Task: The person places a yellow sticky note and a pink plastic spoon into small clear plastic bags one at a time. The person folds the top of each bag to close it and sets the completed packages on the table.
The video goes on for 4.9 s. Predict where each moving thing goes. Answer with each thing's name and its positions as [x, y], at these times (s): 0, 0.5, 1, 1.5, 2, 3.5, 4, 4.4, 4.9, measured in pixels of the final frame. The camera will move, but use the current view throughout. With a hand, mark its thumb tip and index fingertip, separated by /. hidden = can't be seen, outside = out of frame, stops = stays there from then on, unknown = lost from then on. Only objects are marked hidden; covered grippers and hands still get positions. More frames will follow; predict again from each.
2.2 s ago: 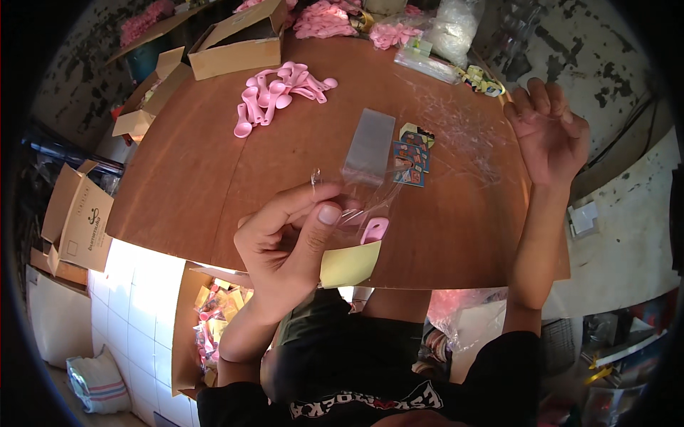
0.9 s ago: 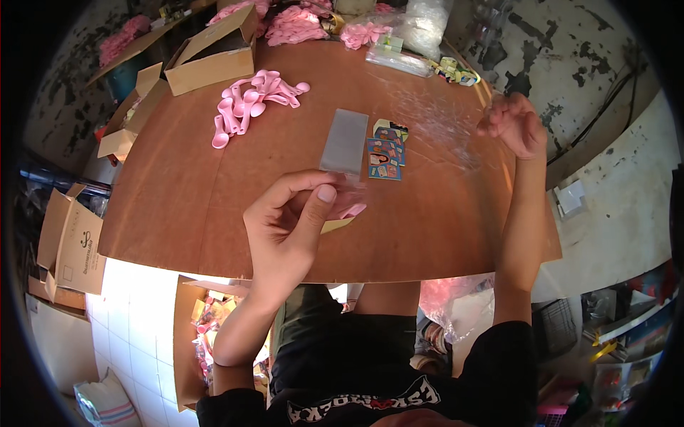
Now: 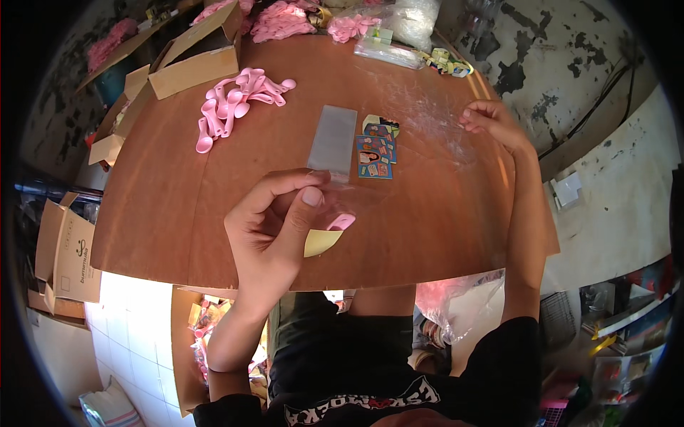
clear bag packed with yellow card and pink spoon: [326, 231] [322, 231] [326, 225] [330, 211] [328, 211] [321, 225] [320, 230] [319, 232] [317, 235]
left hand: [314, 195]/[319, 180] [313, 197]/[317, 181] [306, 200]/[312, 184] [318, 176]/[328, 163] [315, 170]/[325, 157] [297, 197]/[298, 185] [291, 201]/[298, 188] [285, 206]/[299, 199] [299, 211]/[300, 202]
right hand: [466, 108]/[461, 115] [469, 110]/[464, 109] [445, 97]/[438, 95] [433, 106]/[421, 102] [406, 140]/[395, 123] [345, 189]/[336, 183] [349, 193]/[338, 190] [350, 197]/[337, 196] [345, 211]/[337, 197]

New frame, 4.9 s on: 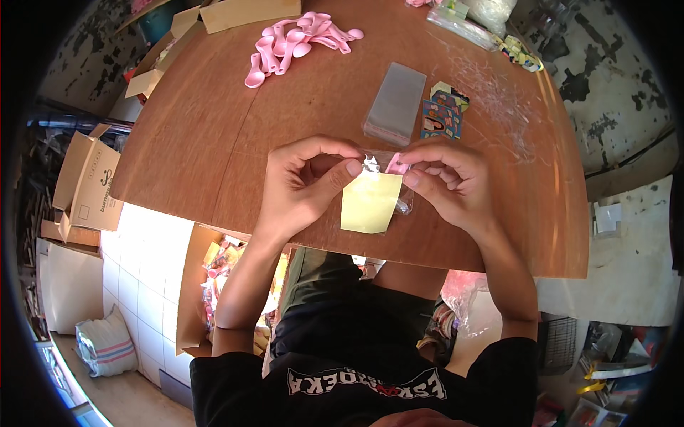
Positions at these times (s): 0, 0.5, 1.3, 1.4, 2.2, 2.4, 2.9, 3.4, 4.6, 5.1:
left hand: [357, 166]/[360, 156] [348, 160]/[355, 151] [240, 292]/[229, 256] [242, 297]/[232, 264] [371, 130]/[368, 110] [376, 131]/[370, 114] [375, 120]/[369, 118] [375, 128]/[373, 116] [384, 122]/[380, 93] [373, 91]/[374, 86]
right hand: [408, 177]/[402, 159] [397, 184]/[395, 156] [406, 150]/[405, 139] [406, 143]/[406, 135] [401, 129]/[402, 131] [405, 123]/[406, 123] [397, 126]/[402, 124] [408, 118]/[410, 121] [419, 116]/[418, 109] [423, 152]/[431, 129]

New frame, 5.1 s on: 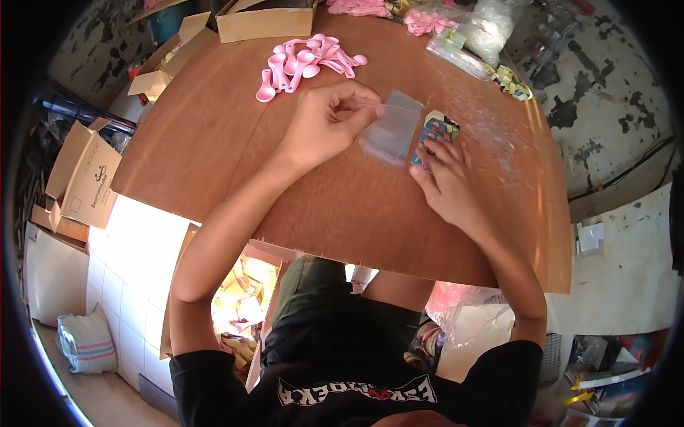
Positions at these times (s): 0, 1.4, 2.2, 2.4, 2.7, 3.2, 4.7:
small clear plastic bag: [391, 122] [363, 227] [376, 209] [373, 208] [372, 208] [389, 167] [379, 195]
yellow card with printed front: [429, 145] [421, 169] [434, 156] [429, 161] [447, 170] [421, 210] [383, 198]
left hand: [375, 116]/[376, 112] [374, 200]/[365, 148] [388, 189]/[382, 138] [387, 188]/[380, 137] [387, 186]/[383, 142] [388, 171]/[371, 141] [390, 194]/[396, 161]
right hand: [414, 174]/[423, 153] [477, 158]/[484, 145] [472, 157]/[485, 151] [468, 161]/[481, 154] [479, 161]/[487, 153] [436, 185]/[433, 170] [406, 189]/[406, 175]

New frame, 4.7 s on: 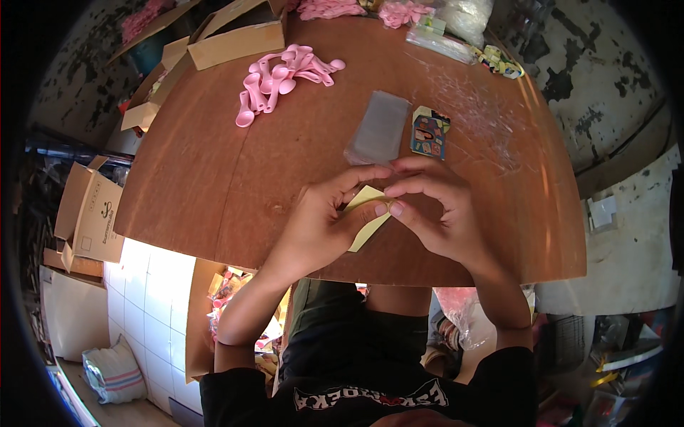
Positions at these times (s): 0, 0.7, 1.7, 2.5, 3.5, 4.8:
small clear plastic bag: [367, 213] [336, 223] [266, 231] [302, 221] [352, 216] [354, 232]
yellow card with printed front: [367, 220] [332, 232] [266, 257] [299, 250] [346, 241] [354, 245]
pink plastic spoon: [245, 112] [245, 112] [337, 178] [374, 170] [375, 127] hidden
left hand: [380, 208]/[384, 172] [353, 236]/[342, 195] [280, 247]/[260, 214] [319, 236]/[295, 191] [348, 219]/[349, 210] [360, 208]/[344, 160]
right hand: [396, 201]/[394, 187] [361, 221]/[346, 210] [376, 201]/[363, 197] [377, 168]/[364, 133] [383, 118]/[413, 54] [371, 199]/[361, 187]

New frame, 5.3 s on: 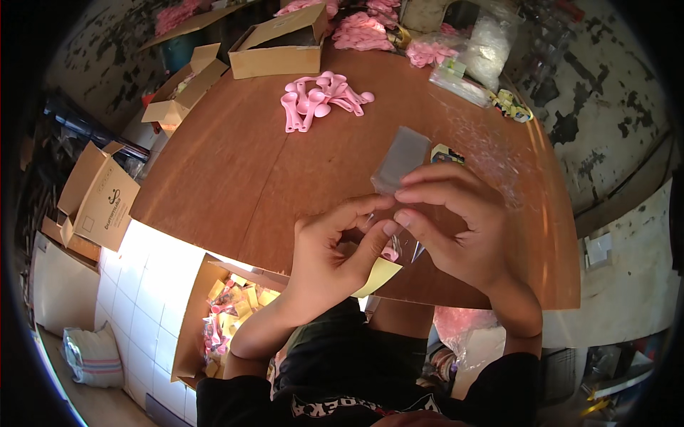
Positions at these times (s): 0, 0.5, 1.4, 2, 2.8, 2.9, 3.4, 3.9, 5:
small clear plastic bag: [393, 251] [401, 256] [401, 218] [404, 205] [381, 223] [378, 236] [377, 244] [378, 243] hidden
yellow card with printed front: [378, 276] [385, 259] [397, 227] [402, 226] [380, 242] [376, 244] [374, 250] [376, 248] hidden
pink plastic spoon: [390, 254] [397, 239] [408, 211] [423, 200] [399, 209] [397, 212] [393, 217] [393, 215] hidden
left hand: [388, 227]/[390, 206] [382, 245]/[395, 231] [398, 198]/[397, 189] [412, 215]/[402, 166] [362, 205]/[366, 196] [359, 207]/[363, 196] [352, 219]/[363, 214] [360, 230]/[360, 221] [318, 358]/[335, 323]
right hand: [404, 213]/[406, 199] [425, 223]/[426, 219] [420, 207]/[419, 180] [423, 184]/[422, 179] [407, 210]/[399, 203] [406, 214]/[397, 205] [408, 221]/[397, 218] [400, 237]/[396, 219] [404, 178]/[407, 179]

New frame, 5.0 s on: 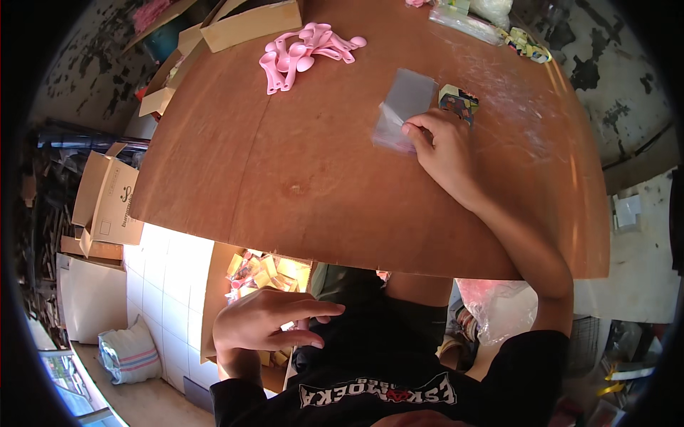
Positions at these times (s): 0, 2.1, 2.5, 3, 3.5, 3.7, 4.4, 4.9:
small clear plastic bag: [403, 111] [319, 163] [372, 220] [371, 233] [373, 217] [367, 206] [291, 227] [281, 223]
yellow card with printed front: [457, 108] [430, 245] [479, 171] [428, 173] [375, 227] [371, 229] [292, 252] [285, 251]
left hand: [321, 343]/[336, 305] [313, 134]/[321, 119] [388, 179]/[395, 169] [404, 202]/[405, 192] [396, 197]/[397, 171] [388, 203]/[390, 172] [327, 232]/[316, 198] [326, 233]/[313, 197]
right hand: [409, 128]/[412, 128] [453, 278]/[443, 262] [521, 176]/[527, 155] [475, 152]/[477, 137] [414, 206]/[398, 190] [409, 208]/[389, 196] [333, 103]/[322, 99] [310, 83]/[290, 74]

